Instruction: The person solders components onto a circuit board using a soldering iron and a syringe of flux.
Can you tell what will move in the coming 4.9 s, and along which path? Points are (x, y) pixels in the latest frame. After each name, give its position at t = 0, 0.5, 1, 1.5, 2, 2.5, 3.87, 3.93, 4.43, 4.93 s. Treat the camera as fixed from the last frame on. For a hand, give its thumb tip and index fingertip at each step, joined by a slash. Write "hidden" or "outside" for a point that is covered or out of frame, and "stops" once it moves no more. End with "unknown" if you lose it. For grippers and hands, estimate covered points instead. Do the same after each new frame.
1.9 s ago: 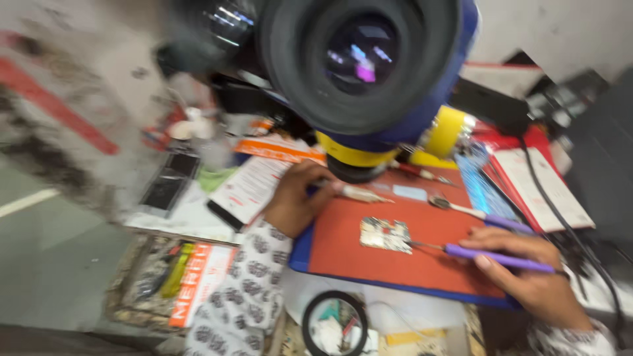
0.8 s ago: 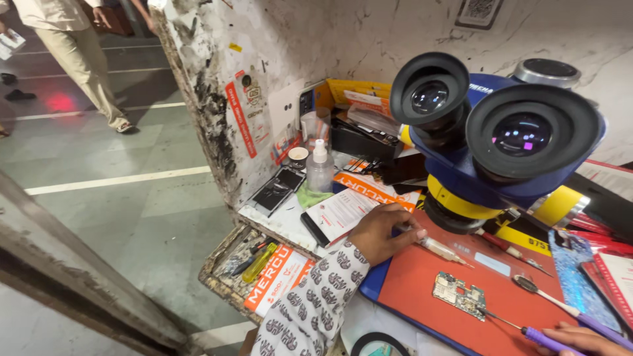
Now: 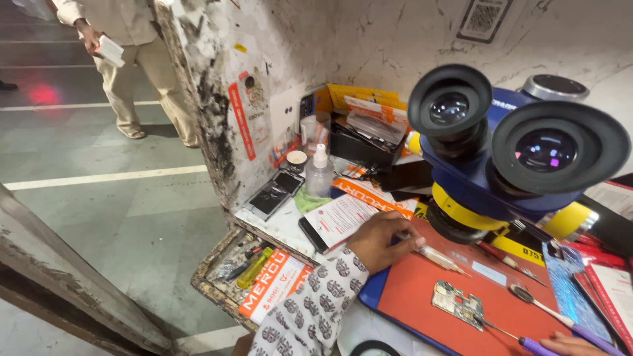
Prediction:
purple-handled blade tool: (534, 346) (529, 320) outside outside outside outside stops
flux syringe: (430, 253) (406, 239) (444, 262) (468, 277) (478, 292) (474, 288) stops
left hand: (419, 243)/(412, 240) (396, 233)/(390, 228) (438, 270)/(436, 250) (462, 282)/(461, 264) (473, 295)/(476, 283) outside/(507, 318) (502, 355)/(502, 321) stops
right hand: (544, 342)/(537, 327) (522, 325)/(510, 308) outside/(560, 354) outside outside outside stops

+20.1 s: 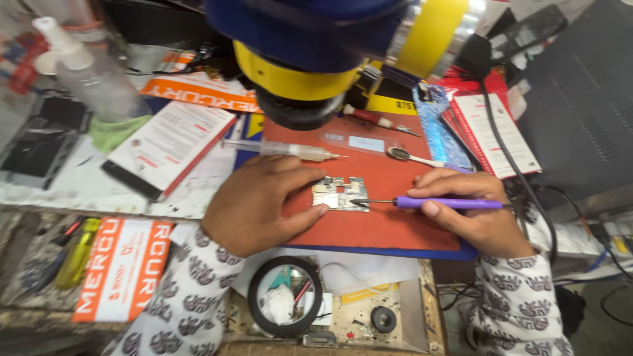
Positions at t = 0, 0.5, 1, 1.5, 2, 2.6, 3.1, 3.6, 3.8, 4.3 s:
purple-handled blade tool: (435, 203) (441, 200) (446, 187) (438, 188) (426, 193) stops
left hand: (320, 212)/(318, 176) (302, 294)/(314, 271) (333, 299)/(356, 261) (341, 265)/(318, 266) (323, 215)/(318, 189) stops
right hand: (424, 210)/(413, 197) (432, 202)/(418, 192) (438, 190)/(421, 179) (428, 198)/(416, 184) (416, 201)/(403, 187) stops

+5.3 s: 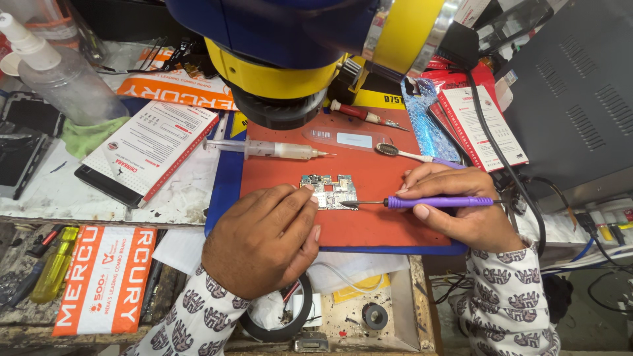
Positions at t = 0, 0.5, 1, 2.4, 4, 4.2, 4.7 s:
left hand: (314, 228)/(310, 202) (314, 229)/(310, 203) (312, 230)/(307, 203) (329, 243)/(319, 194) stops

